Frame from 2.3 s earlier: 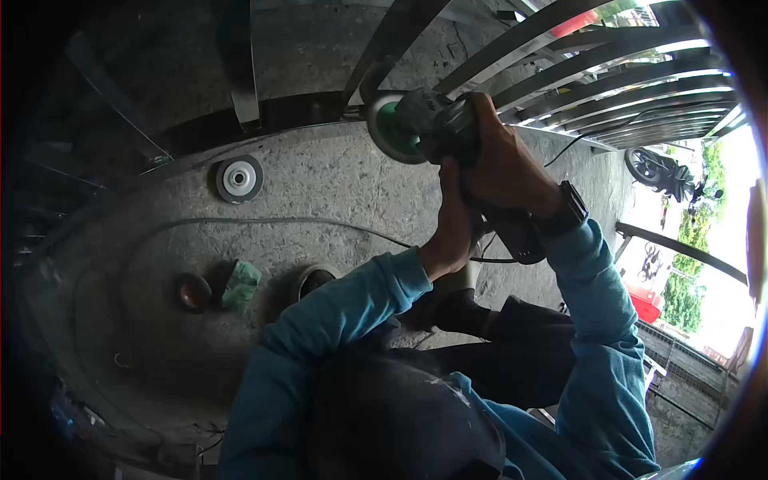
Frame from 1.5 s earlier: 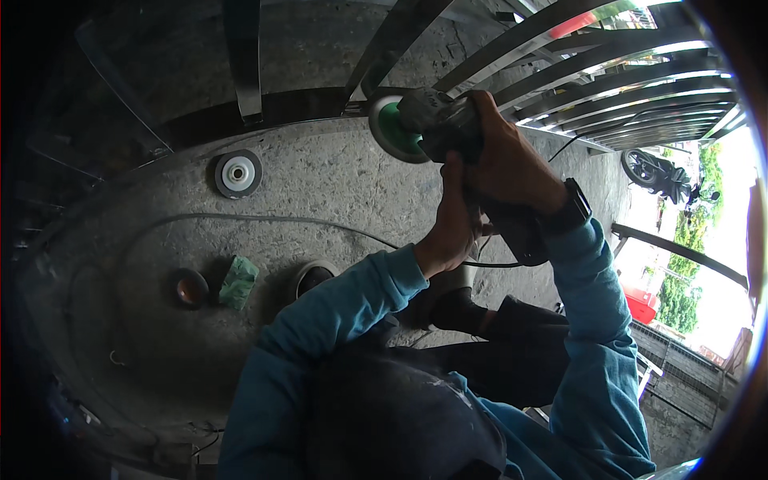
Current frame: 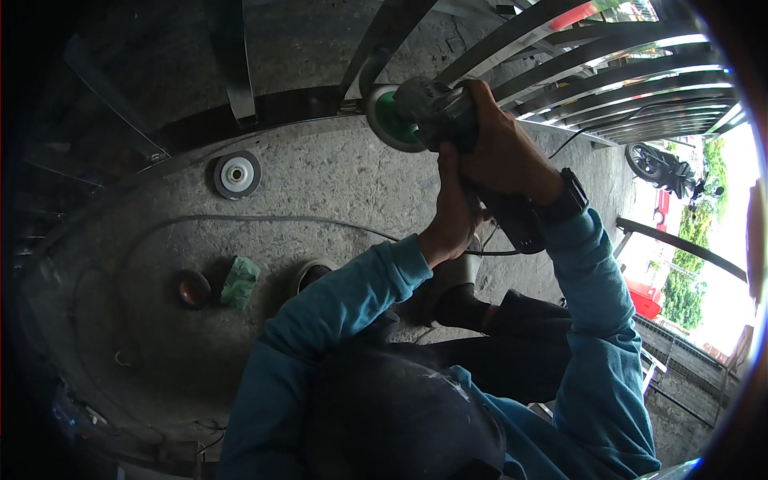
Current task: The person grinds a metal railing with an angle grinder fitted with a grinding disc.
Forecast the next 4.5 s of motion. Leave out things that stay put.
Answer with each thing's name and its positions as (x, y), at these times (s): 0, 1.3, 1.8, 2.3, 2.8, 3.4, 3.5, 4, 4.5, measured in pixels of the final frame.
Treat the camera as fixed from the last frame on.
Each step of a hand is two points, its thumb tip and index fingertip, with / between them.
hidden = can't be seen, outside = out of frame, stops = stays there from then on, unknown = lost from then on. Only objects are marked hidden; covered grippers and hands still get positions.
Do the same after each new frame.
green and black angle grinder: (454, 125) (466, 143) (478, 151) (461, 140) (427, 226) (408, 235) (400, 238) (375, 244) (356, 244)
green polishing compound block: (240, 283) (240, 283) (240, 283) (240, 283) (240, 283) (240, 283) (240, 283) (233, 277) (261, 239)
left hand: (440, 140)/(497, 148) (453, 156)/(499, 165) (471, 168)/(508, 177) (448, 152)/(498, 160) (433, 280)/(428, 245) (396, 333)/(409, 275) (389, 335)/(402, 278) (243, 289)/(208, 268) (228, 239)/(242, 224)
right hand: (451, 148)/(466, 94) (460, 165)/(477, 105) (476, 173)/(497, 115) (458, 161)/(473, 105) (411, 247)/(438, 192) (399, 211)/(418, 194) (390, 213)/(409, 196) (364, 225)/(380, 200) (341, 255)/(365, 203)

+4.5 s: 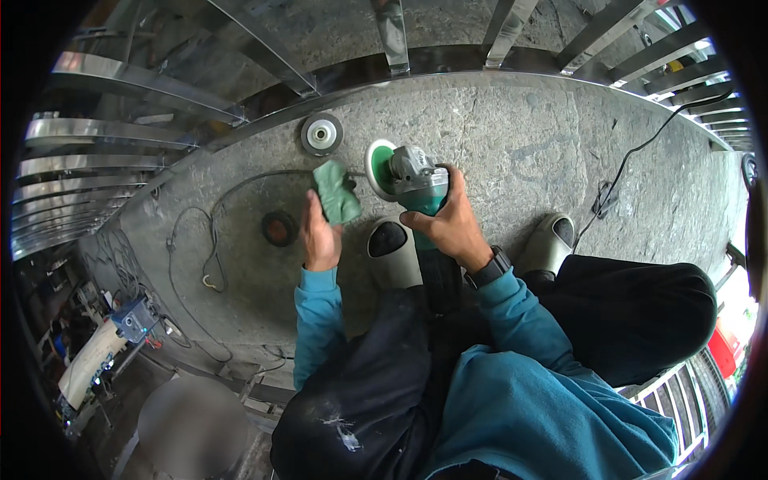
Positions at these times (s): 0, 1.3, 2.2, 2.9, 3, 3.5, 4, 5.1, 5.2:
green and black angle grinder: (424, 206) (453, 208) (508, 176) (519, 178) (524, 173) (529, 108) (505, 80) (519, 96) (511, 86)
green polishing compound block: (336, 193) (323, 220) stops
left hand: (306, 191)/(325, 179) (360, 221)/(335, 199) (487, 302)/(491, 229) (509, 313)/(509, 226) (515, 309)/(513, 221) (567, 324)/(525, 149) (601, 204)/(498, 106) (608, 244)/(519, 121) (600, 224)/(511, 113)
right hand: (405, 215)/(440, 167) (443, 188)/(437, 173) (507, 145)/(499, 139) (524, 131)/(508, 139) (528, 132)/(517, 131) (518, 127)/(543, 45) (502, 102)/(500, 33) (520, 128)/(516, 48) (512, 117)/(520, 43)

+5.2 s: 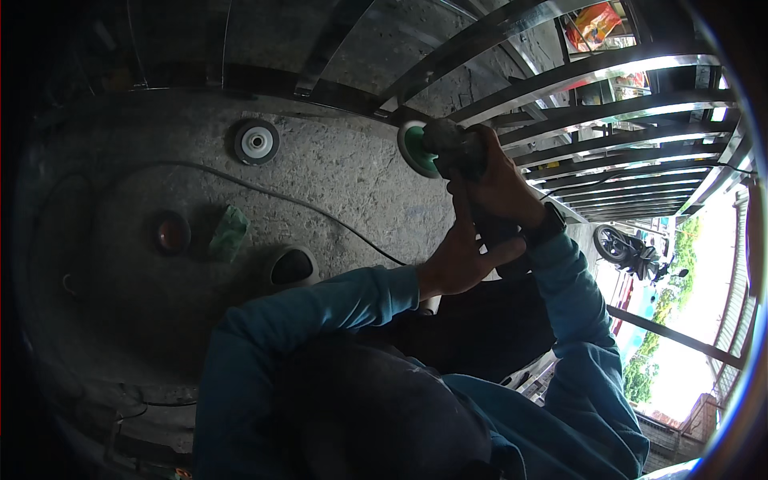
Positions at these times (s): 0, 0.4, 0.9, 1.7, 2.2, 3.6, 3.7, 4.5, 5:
green and black angle grinder: (463, 157) (456, 146) (454, 186) (367, 212) (362, 219) stops
green polishing compound block: (229, 234) (229, 234) (229, 234) (229, 234) (229, 234) (253, 194) (261, 188) (228, 204) (246, 243)
left hand: (520, 249)/(454, 175) (515, 229)/(442, 164) (502, 281)/(452, 210) (378, 335)/(365, 235) (366, 326)/(369, 258) (242, 185)/(235, 180) (259, 177)/(249, 167) (243, 207)/(222, 180) (360, 344)/(332, 254)
right hand: (451, 178)/(473, 130) (444, 162)/(462, 116) (441, 204)/(463, 159) (345, 216)/(374, 191) (353, 215)/(370, 206) (353, 232)/(381, 197) (353, 234)/(381, 196) (350, 240)/(382, 190) (363, 194)/(363, 171)

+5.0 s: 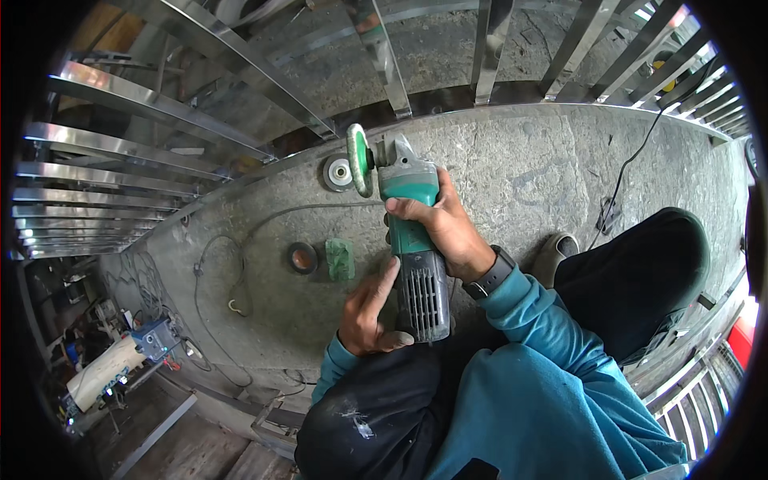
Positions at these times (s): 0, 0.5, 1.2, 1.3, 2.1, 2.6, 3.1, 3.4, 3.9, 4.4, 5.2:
green and black angle grinder: (412, 228) (401, 228) (358, 176) (351, 171) (342, 166) (360, 198) (351, 196) (348, 180) (377, 204) (456, 194) (444, 157)
left hand: (410, 339)/(390, 260) (407, 343)/(384, 280) (370, 294)/(329, 211) (353, 258)/(327, 204) (350, 232)/(330, 199) (371, 290)/(364, 255) (378, 257)/(363, 236) (374, 236)/(359, 220) (424, 288)/(406, 261) (487, 266)/(469, 250) (484, 222)/(462, 207)
right hand: (392, 206)/(414, 173) (384, 199)/(410, 173) (334, 141)/(373, 127) (334, 138)/(368, 127) (329, 141)/(365, 129) (348, 197)/(381, 169) (344, 168)/(378, 143) (342, 149)/(370, 131) (360, 209)/(390, 163) (439, 163)/(469, 136) (431, 128)/(453, 97)

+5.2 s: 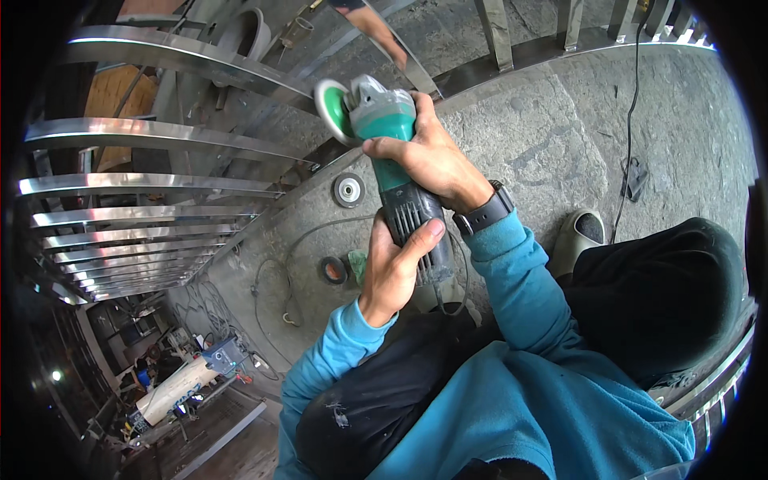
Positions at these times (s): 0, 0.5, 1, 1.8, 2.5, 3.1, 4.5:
green and black angle grinder: (391, 168) (403, 164) (419, 198) (422, 161) (419, 196) (381, 242) (392, 194)
left hand: (435, 223)/(425, 209) (443, 208)/(438, 205) (472, 257)/(450, 229) (462, 217)/(433, 209) (469, 274)/(450, 231) (449, 337)/(423, 261) (463, 266)/(439, 205)
right hand: (366, 148)/(400, 104) (382, 144)/(411, 110) (397, 175)/(426, 134) (400, 135)/(418, 118) (395, 184)/(425, 131) (375, 255)/(386, 192) (373, 219)/(357, 141)

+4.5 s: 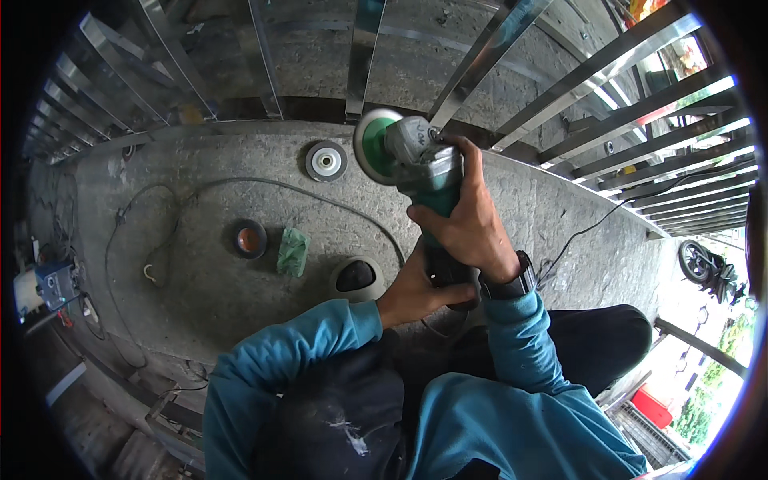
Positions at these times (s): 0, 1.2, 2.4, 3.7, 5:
green and black angle grinder: (436, 199) (484, 188) (491, 187) (493, 198) (494, 200)
left hand: (471, 292)/(444, 229) (501, 273)/(468, 218) (488, 267)/(468, 222) (491, 270)/(466, 227) (485, 276)/(465, 225)
right hand: (414, 212)/(453, 136) (496, 161)/(473, 165) (492, 158)/(484, 161) (495, 168)/(491, 169) (499, 168)/(495, 168)

